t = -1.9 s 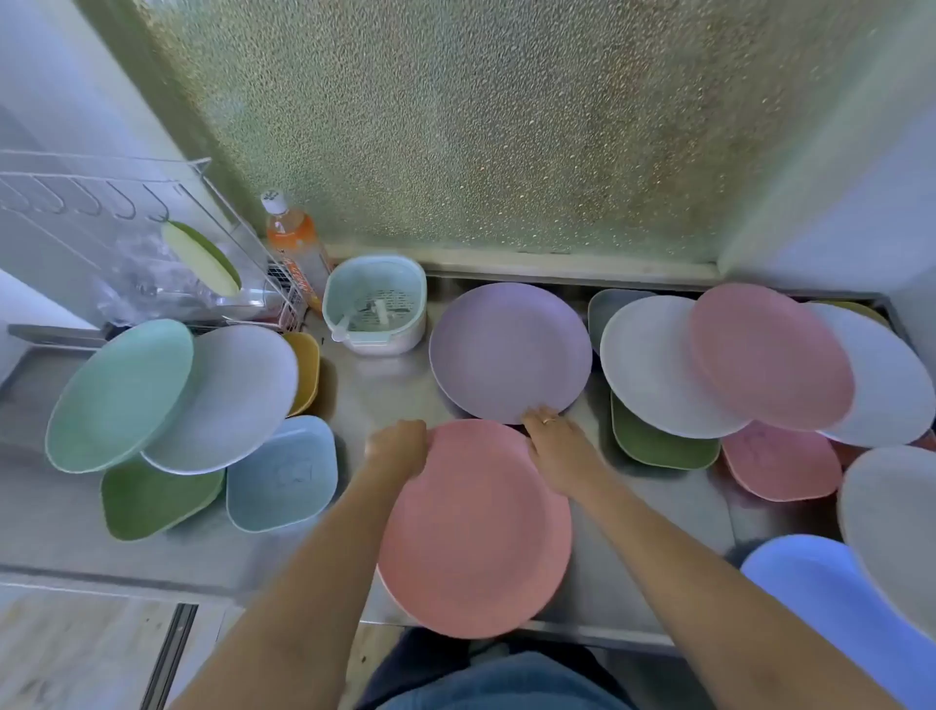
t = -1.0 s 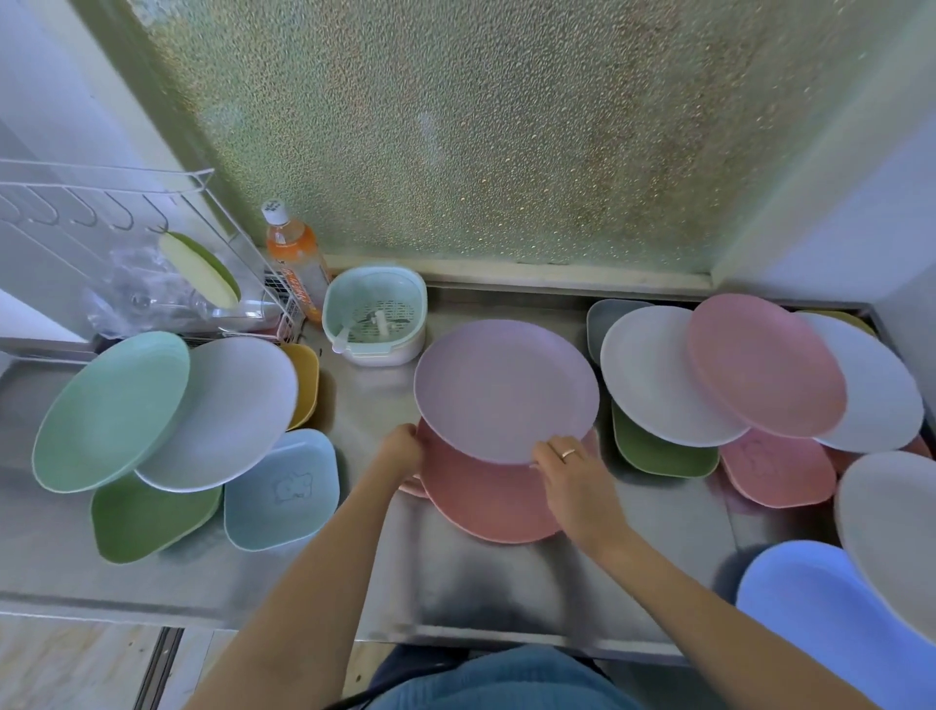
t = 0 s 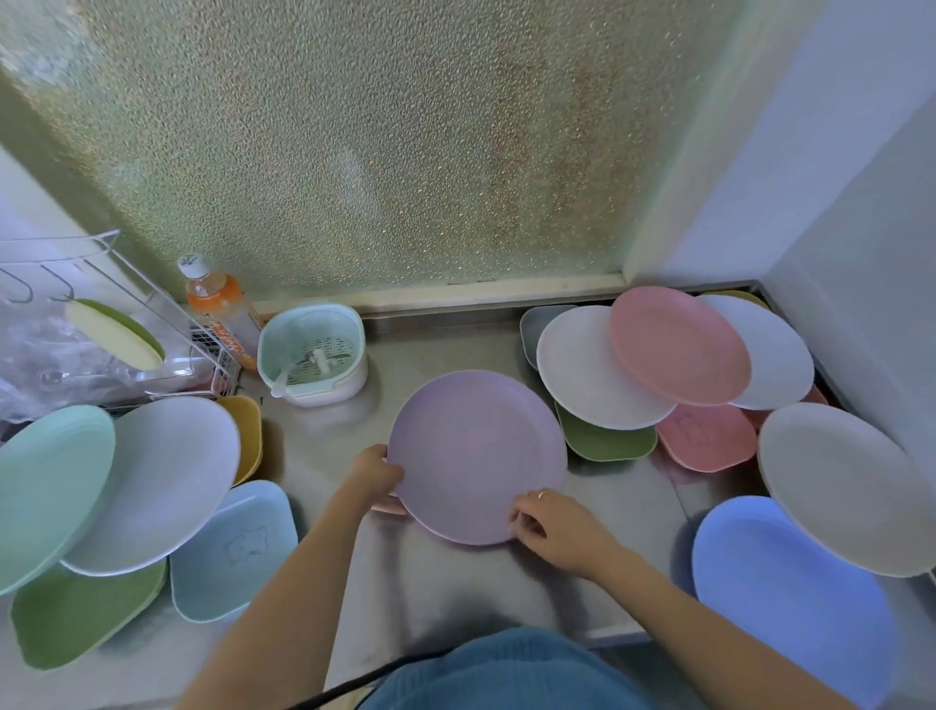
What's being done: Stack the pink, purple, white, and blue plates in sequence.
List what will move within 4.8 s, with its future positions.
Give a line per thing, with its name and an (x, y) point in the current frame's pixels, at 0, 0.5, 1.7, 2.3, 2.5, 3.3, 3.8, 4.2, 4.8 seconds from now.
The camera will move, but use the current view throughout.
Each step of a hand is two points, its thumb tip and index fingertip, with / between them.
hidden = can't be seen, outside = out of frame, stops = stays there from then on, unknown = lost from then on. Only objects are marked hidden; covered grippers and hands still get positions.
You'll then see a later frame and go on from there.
large purple round plate: (477, 457) (483, 458) (476, 531) stops
medium pink round plate: (679, 345) (679, 345) (487, 434) (484, 452) (485, 453) (441, 445) (441, 445) (441, 445) hidden
beige round plate: (848, 487) (848, 487) (848, 487) (848, 487) (848, 487) (879, 487) (835, 470) (619, 436) (483, 460)
left hand: (394, 478)/(406, 464) (405, 477)/(422, 474) (391, 422)/(397, 434) (403, 456)/(405, 424) (404, 447)/(408, 421) (712, 538)/(715, 511) (736, 421)/(715, 437) (525, 416)/(533, 414) (403, 453)/(401, 437)
right hand: (515, 521)/(516, 520) (658, 417)/(652, 389) (532, 510)/(511, 496) (525, 533)/(512, 533) (534, 523)/(523, 510) (844, 576)/(834, 549) (824, 559)/(809, 566) (685, 505)/(673, 477) (567, 460)/(563, 441)

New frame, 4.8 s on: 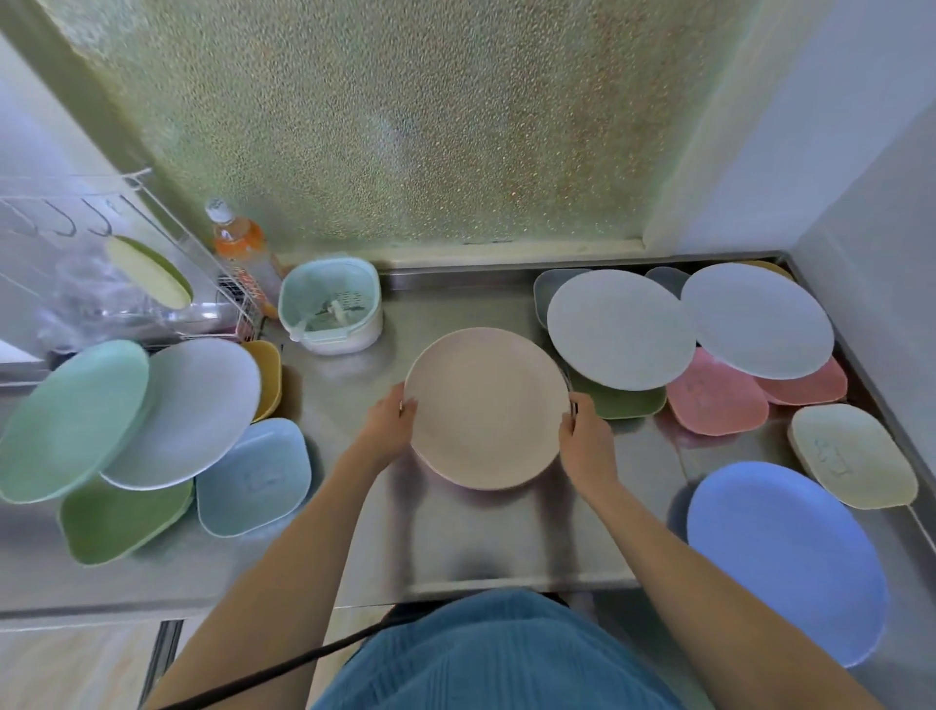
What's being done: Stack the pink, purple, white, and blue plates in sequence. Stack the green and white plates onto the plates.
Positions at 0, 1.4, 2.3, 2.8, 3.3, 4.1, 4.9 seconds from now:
blue round plate: (787, 559) (780, 554) (752, 511) (527, 403) (486, 403) (479, 408) (455, 413)
left hand: (411, 398)/(410, 386) (673, 487)/(673, 470) (671, 446)/(666, 446) (441, 375)/(443, 369) (413, 390)/(411, 363) (400, 407)/(402, 370) (142, 453)/(134, 430)
right hand: (569, 414)/(567, 397) (793, 558)/(813, 546) (835, 568)/(851, 534) (608, 408)/(617, 371) (562, 403)/(567, 364) (559, 411)/(550, 373) (344, 428)/(319, 393)

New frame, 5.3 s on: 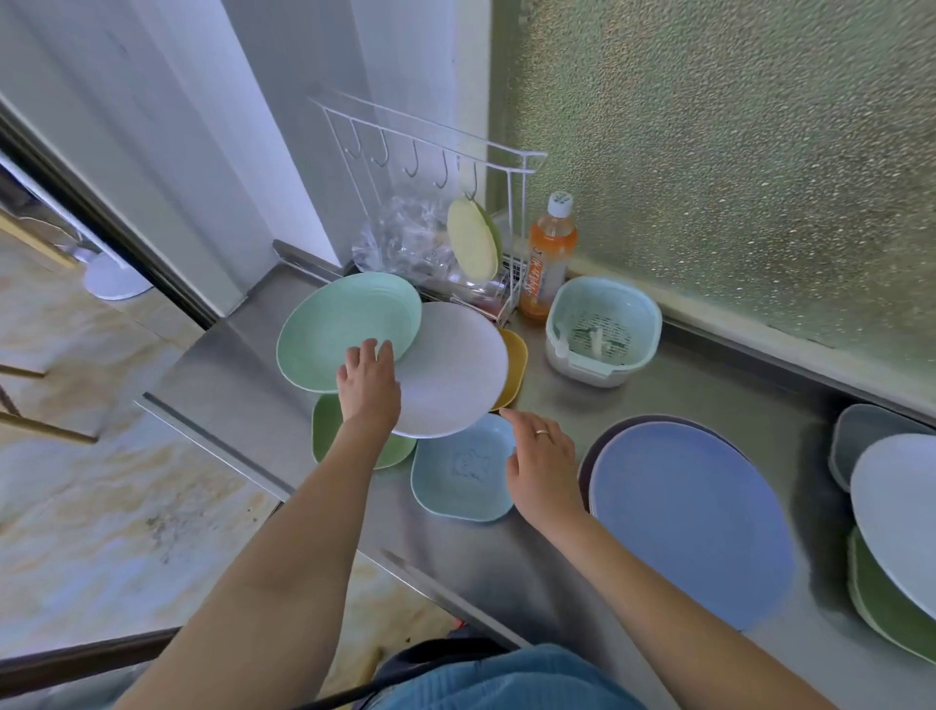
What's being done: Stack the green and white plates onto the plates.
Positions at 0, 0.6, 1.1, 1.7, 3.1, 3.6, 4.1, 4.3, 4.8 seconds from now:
mint green round plate: (348, 331) (437, 332) (679, 452) (690, 516) (749, 540) (749, 540) (749, 540) (749, 540) hidden
white round plate: (902, 512) (902, 512) (902, 512) (902, 512) outside outside (741, 523) (739, 520) (742, 535)
left hand: (387, 379)/(383, 338) (434, 421)/(464, 394) (533, 456)/(544, 391) (598, 483)/(596, 440) (657, 482)/(664, 449) (662, 483)/(666, 453) (668, 455)/(669, 455) (673, 464)/(670, 455) (671, 482)/(670, 440)
right hand: (520, 450)/(505, 410) (533, 388)/(532, 375) (780, 501)/(756, 506) (797, 538)/(797, 520) (932, 614)/(922, 596) (924, 571)/(929, 582) (736, 618)/(751, 627) (733, 617)/(738, 622) (749, 639)/(748, 641)

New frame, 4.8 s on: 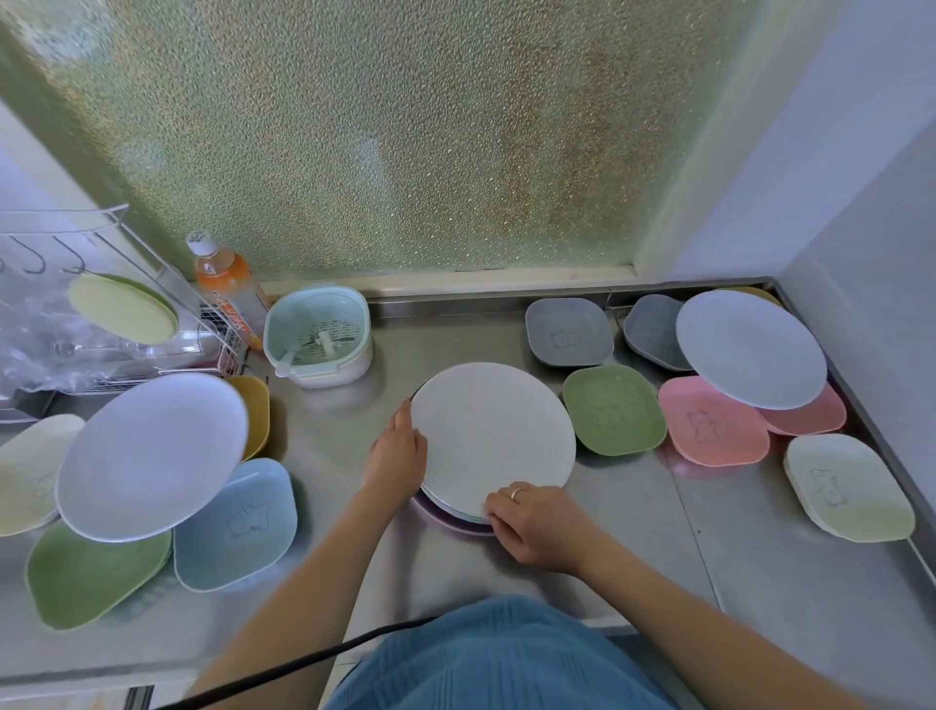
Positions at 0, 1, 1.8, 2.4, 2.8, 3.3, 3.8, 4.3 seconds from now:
white round plate: (491, 439) (472, 434) (472, 434) (472, 434) hidden hidden hidden hidden
white round plate: (750, 348) (758, 343) (649, 326) (492, 427) (490, 440) stops
left hand: (413, 431)/(404, 397) (654, 374)/(665, 361) (598, 327)/(593, 330) (416, 419)/(413, 428) (410, 439)/(403, 433) (407, 434)/(398, 414) (408, 433)/(400, 413) (401, 438)/(391, 418)
right hand: (495, 516)/(499, 518) (743, 417)/(732, 389) (663, 417)/(642, 374) (553, 407)/(548, 389) (554, 414)/(553, 386) (554, 419)/(556, 390) (562, 431)/(566, 402) (557, 433)/(560, 403)

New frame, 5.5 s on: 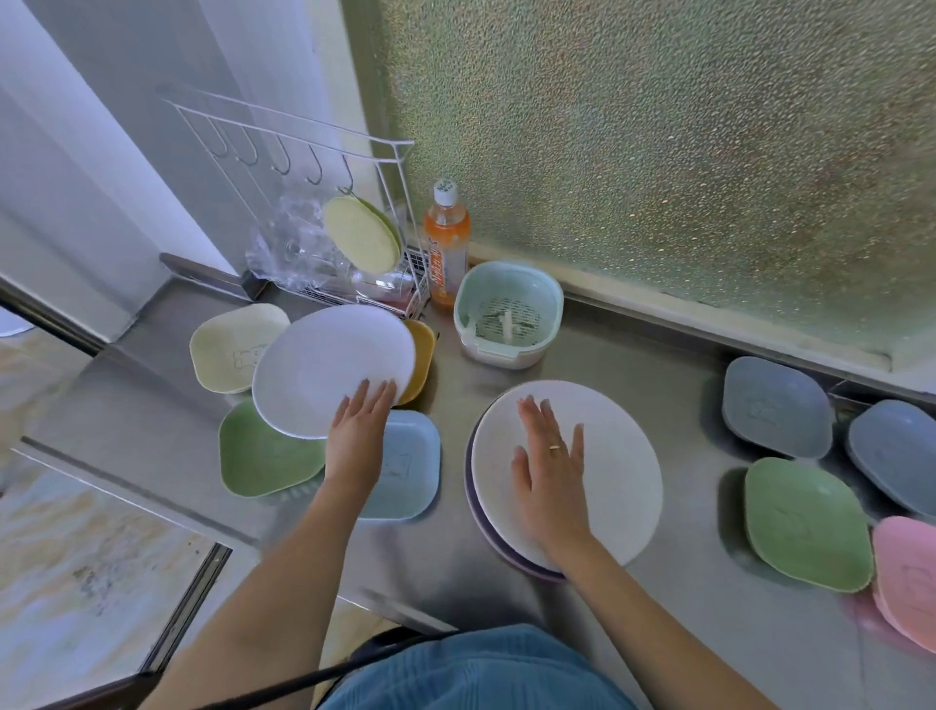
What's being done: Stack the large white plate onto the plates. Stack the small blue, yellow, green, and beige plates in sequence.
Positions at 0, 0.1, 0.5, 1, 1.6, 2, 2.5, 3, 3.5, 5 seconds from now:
white round plate: (333, 369) (336, 368) (457, 381) (561, 470) (566, 476) (566, 536) stops
small light blue square plate: (395, 467) (395, 467) (395, 467) (395, 467) (395, 467) (382, 463) (401, 456) (447, 405) (558, 437) (563, 472)
left hand: (357, 426)/(386, 379) (351, 434)/(382, 387) (464, 458)/(497, 430) (512, 459)/(482, 404) (473, 457)/(454, 422) (413, 503)/(414, 462) (415, 514)/(431, 469) (446, 494)/(466, 466) (516, 529)/(549, 511) (414, 410)/(431, 382)
right hand: (520, 442)/(523, 395) (520, 436)/(521, 390) (549, 373)/(546, 358) (666, 458)/(652, 454) (661, 465)/(661, 449) (662, 478)/(654, 466) (663, 479)/(653, 468) (669, 465)/(664, 456) (643, 444)/(639, 469) (665, 500)/(656, 501)

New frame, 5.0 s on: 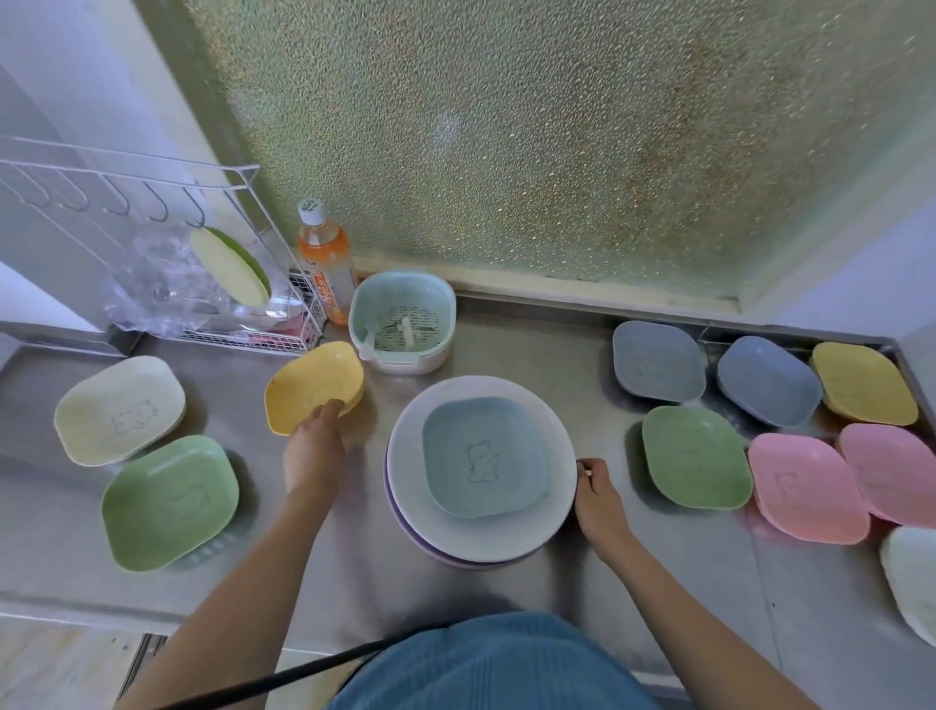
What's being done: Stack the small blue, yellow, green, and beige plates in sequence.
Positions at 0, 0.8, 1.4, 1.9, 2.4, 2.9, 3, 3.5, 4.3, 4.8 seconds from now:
large purple round plate: (461, 565) (461, 565) (461, 565) (461, 565) (461, 565) (461, 565) (461, 565) (461, 565) (461, 565) (408, 558)
white round plate: (481, 533) (481, 533) (481, 533) (481, 533) (481, 533) (481, 533) (481, 533) (481, 533) (481, 533) (395, 534)
small yellow square plate: (314, 388) (498, 435) (485, 451) (490, 452) (490, 452) (490, 452) (490, 452) (490, 452) hidden hidden
small green square plate: (170, 502) (170, 502) (170, 502) (170, 502) (171, 501) (260, 451) (299, 420) (467, 426) (473, 460) (369, 461)
left hand: (324, 435)/(339, 403) (490, 506)/(516, 485) (494, 505)/(517, 475) (295, 504)/(275, 463) (236, 514)/(224, 499) (295, 460)/(292, 467) (334, 445)/(333, 446) (451, 495)/(475, 469) (441, 522)/(448, 509) (331, 522)/(342, 506)
right hand: (576, 466)/(570, 469) (558, 422)/(546, 402) (536, 440)/(530, 403) (564, 434)/(560, 412) (564, 432)/(560, 417) (563, 432)/(558, 418) (563, 433)/(557, 418) (564, 438)/(557, 421) (554, 436)/(545, 416) (454, 427)/(453, 407)

